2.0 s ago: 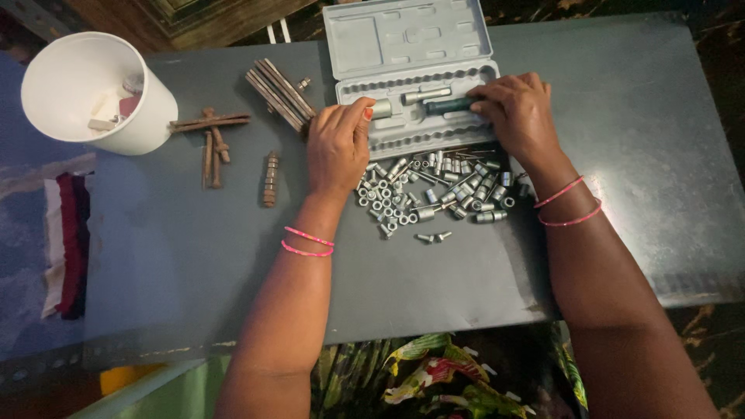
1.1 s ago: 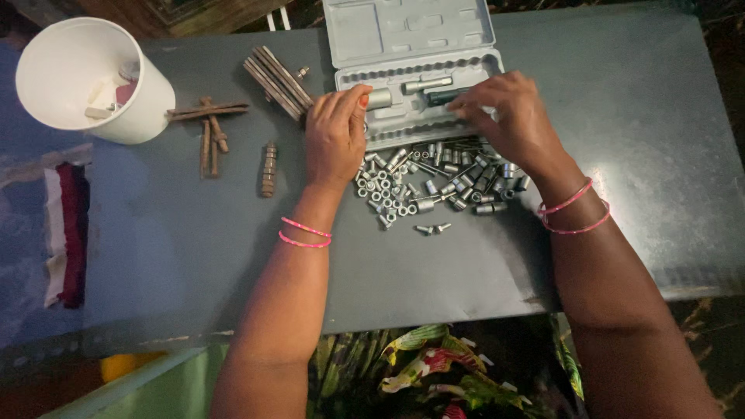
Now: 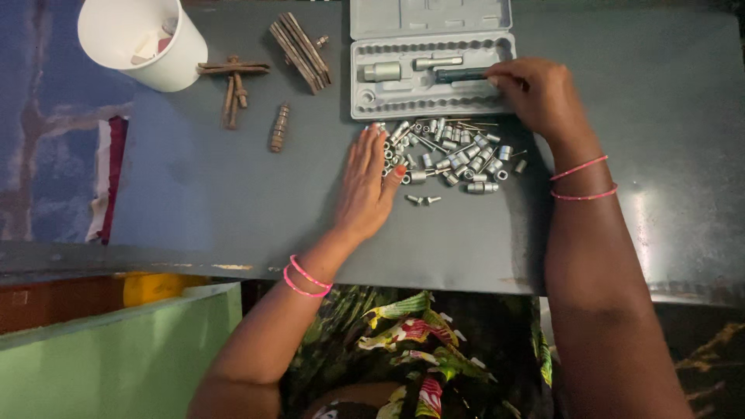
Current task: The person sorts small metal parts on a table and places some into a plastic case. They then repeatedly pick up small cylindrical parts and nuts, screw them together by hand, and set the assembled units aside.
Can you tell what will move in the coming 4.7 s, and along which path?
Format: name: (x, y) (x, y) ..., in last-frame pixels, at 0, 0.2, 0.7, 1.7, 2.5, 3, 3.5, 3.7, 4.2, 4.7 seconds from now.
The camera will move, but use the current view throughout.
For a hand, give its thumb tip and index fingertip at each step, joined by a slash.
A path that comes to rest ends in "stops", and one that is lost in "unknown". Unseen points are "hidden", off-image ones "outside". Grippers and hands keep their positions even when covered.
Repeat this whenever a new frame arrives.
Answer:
small silver bolt: hidden hidden (367, 106) (350, 86) (381, 101) (395, 110) (397, 113) (398, 113) (394, 109) (392, 111)
silver hex nut: hidden hidden hidden (379, 167) (414, 94) (405, 109) (402, 112) stops
left hand: (401, 169)/(380, 131) (372, 152)/(369, 121) (366, 107)/(373, 97) (345, 88)/(351, 78) (379, 108)/(383, 95) (389, 117)/(391, 102) (392, 121)/(394, 110) (393, 119)/(395, 110) (386, 114)/(391, 99) (386, 113)/(391, 99)
right hand: (492, 80)/(491, 69) (473, 90)/(468, 80) (399, 171)/(390, 159) (388, 168)/(383, 160) (416, 103)/(421, 89) (411, 115)/(403, 100) (406, 118)/(405, 102) (408, 118)/(403, 102) (408, 118)/(412, 89) (398, 123)/(405, 110)

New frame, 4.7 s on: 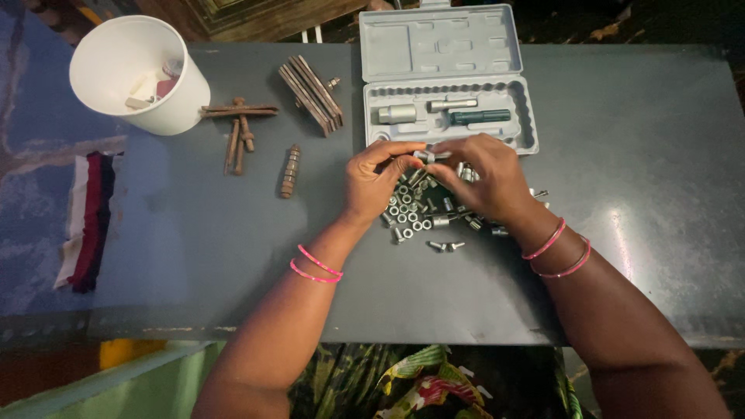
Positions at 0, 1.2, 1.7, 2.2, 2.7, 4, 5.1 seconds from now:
right hand: (432, 168)/(439, 155) (447, 157)/(450, 144) (441, 156)/(441, 159) (441, 157)/(439, 154) (435, 166)/(435, 156) (429, 171)/(429, 151) (427, 171)/(429, 149)

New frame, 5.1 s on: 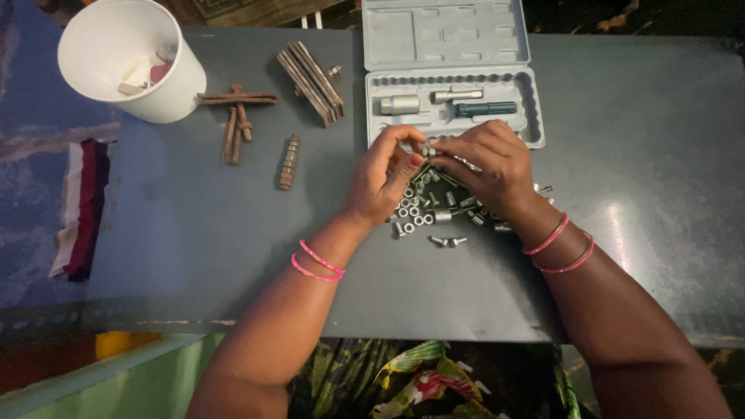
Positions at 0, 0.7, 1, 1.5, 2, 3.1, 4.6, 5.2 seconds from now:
small silver bolt: (424, 149) (424, 154) (424, 152) (426, 154) (425, 153) (358, 132) hidden (334, 147)
silver hex nut: (431, 149) (429, 154) (430, 152) (429, 155) (430, 153) (363, 132) hidden (334, 148)
left hand: (416, 159)/(415, 144) (423, 151)/(422, 146) (423, 151)/(426, 147) (426, 152)/(424, 147) (426, 153)/(422, 147) (365, 140)/(351, 121) (368, 127)/(365, 116) (420, 153)/(425, 135)
right hand: (433, 164)/(436, 142) (433, 166)/(434, 144) (433, 164)/(434, 143) (433, 166)/(434, 144) (434, 164)/(436, 144) (447, 153)/(445, 144) (436, 166)/(441, 152) (439, 161)/(441, 142)

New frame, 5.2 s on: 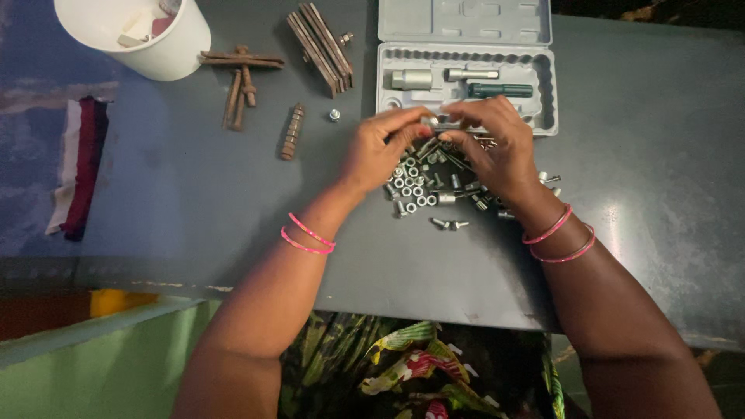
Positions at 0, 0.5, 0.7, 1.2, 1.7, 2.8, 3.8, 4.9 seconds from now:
small silver bolt: (432, 121) (418, 110) (424, 116) (432, 123) (435, 127) (434, 121) (423, 106) (432, 128)
silver hex nut: hidden (425, 169) (439, 153) (451, 125) (448, 130) (443, 121) hidden hidden
silver hex nut: hidden hidden hidden hidden hidden hidden (428, 165) (442, 131)
left hand: (422, 127)/(429, 108) (417, 117)/(419, 100) (417, 119)/(419, 104) (421, 121)/(434, 110) (422, 125)/(434, 115) (423, 124)/(428, 113) (413, 110)/(418, 97) (427, 131)/(430, 123)
right hand: (441, 135)/(445, 114) (434, 179)/(431, 164) (442, 161)/(448, 147) (452, 134)/(456, 113) (442, 140)/(452, 121) (445, 139)/(447, 122) (441, 173)/(436, 157) (450, 139)/(451, 122)

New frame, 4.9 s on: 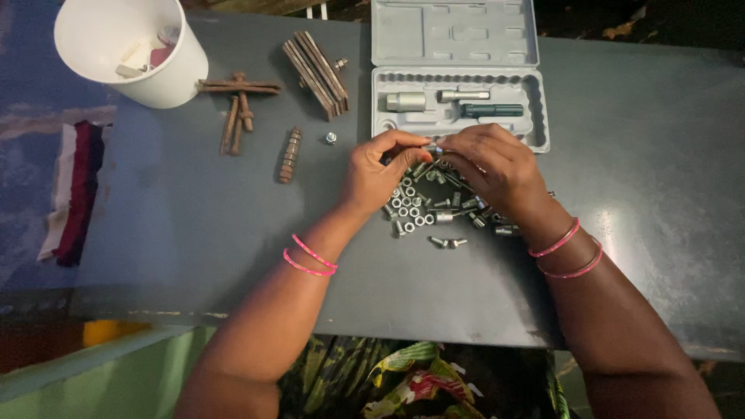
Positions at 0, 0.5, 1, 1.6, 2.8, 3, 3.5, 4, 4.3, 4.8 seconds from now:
left hand: (423, 151)/(426, 142) (416, 152)/(419, 138) (407, 154)/(418, 138) (425, 152)/(427, 140) (419, 148)/(432, 142) (420, 153)/(426, 137) (414, 143)/(425, 135) (414, 152)/(423, 136) (407, 153)/(427, 140) (413, 143)/(424, 130)
right hand: (445, 158)/(445, 143) (442, 163)/(444, 139) (437, 156)/(433, 137) (445, 158)/(444, 137) (439, 165)/(442, 145) (438, 160)/(441, 139) (435, 163)/(440, 143) (435, 160)/(434, 142) (440, 155)/(430, 153) (437, 159)/(442, 133)

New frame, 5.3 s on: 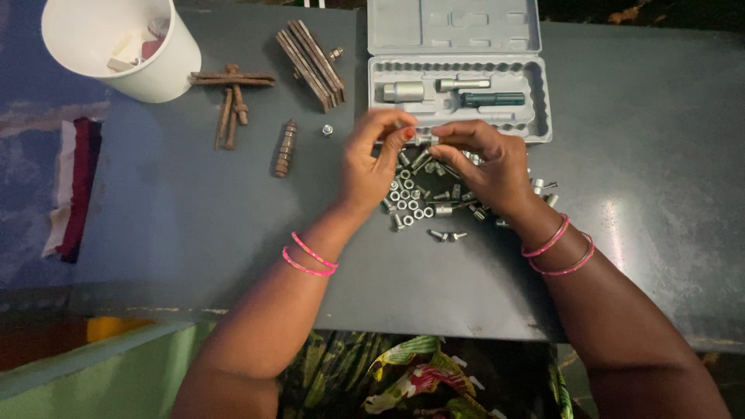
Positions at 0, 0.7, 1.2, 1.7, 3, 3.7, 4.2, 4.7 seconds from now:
left hand: (408, 129)/(409, 123) (426, 141)/(425, 124) (420, 152)/(404, 114) (431, 143)/(429, 122) (426, 140)/(421, 121) (431, 145)/(424, 125) (429, 143)/(421, 135) (416, 135)/(410, 121)

